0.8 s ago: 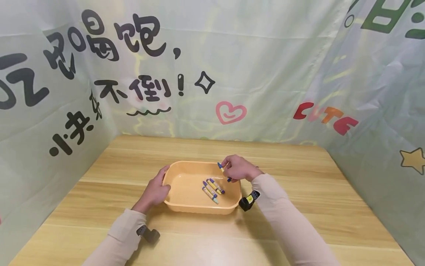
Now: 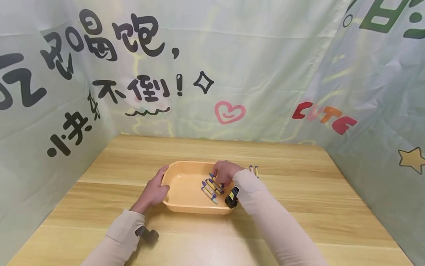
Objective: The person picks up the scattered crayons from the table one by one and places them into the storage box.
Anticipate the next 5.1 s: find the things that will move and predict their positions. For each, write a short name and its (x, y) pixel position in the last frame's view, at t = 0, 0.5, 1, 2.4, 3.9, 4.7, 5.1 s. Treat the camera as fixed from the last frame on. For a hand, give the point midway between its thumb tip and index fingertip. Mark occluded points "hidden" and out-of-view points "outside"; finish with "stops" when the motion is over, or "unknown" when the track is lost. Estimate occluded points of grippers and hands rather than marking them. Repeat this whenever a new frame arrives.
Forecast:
yellow crayon with green tip: (256, 171) (256, 171) hidden (257, 174) (254, 170) (247, 163) (238, 163)
right hand: (221, 181) (222, 181) (218, 172) (262, 172) (261, 170) (249, 161) (240, 161)

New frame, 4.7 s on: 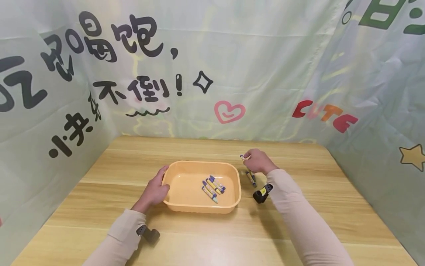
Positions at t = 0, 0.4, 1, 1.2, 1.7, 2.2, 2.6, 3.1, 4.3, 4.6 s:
yellow crayon with green tip: (246, 163) (238, 162) (225, 167) (221, 171) (214, 179) (209, 184) (204, 185) (184, 201) stops
right hand: (248, 160) (240, 160) (226, 165) (222, 169) (215, 178) (210, 183) (207, 185) (205, 183) (257, 171) (257, 175)

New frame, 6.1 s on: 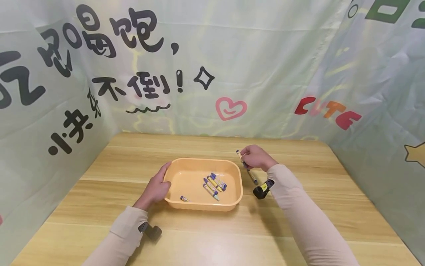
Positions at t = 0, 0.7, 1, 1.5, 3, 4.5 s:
yellow crayon with dark tip: (242, 159) (227, 164) (219, 172) (208, 179) (191, 196) (191, 196)
right hand: (245, 157) (227, 163) (220, 170) (210, 178) (235, 160) (254, 170)

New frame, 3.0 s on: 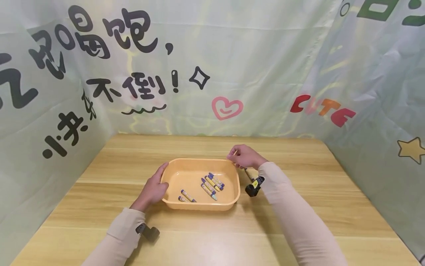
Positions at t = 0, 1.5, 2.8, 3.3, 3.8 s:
yellow crayon with purple ends: (249, 175) (248, 170) (214, 174) (203, 180) (201, 185)
right hand: (232, 159) (251, 169) (213, 171) (205, 181) (202, 185)

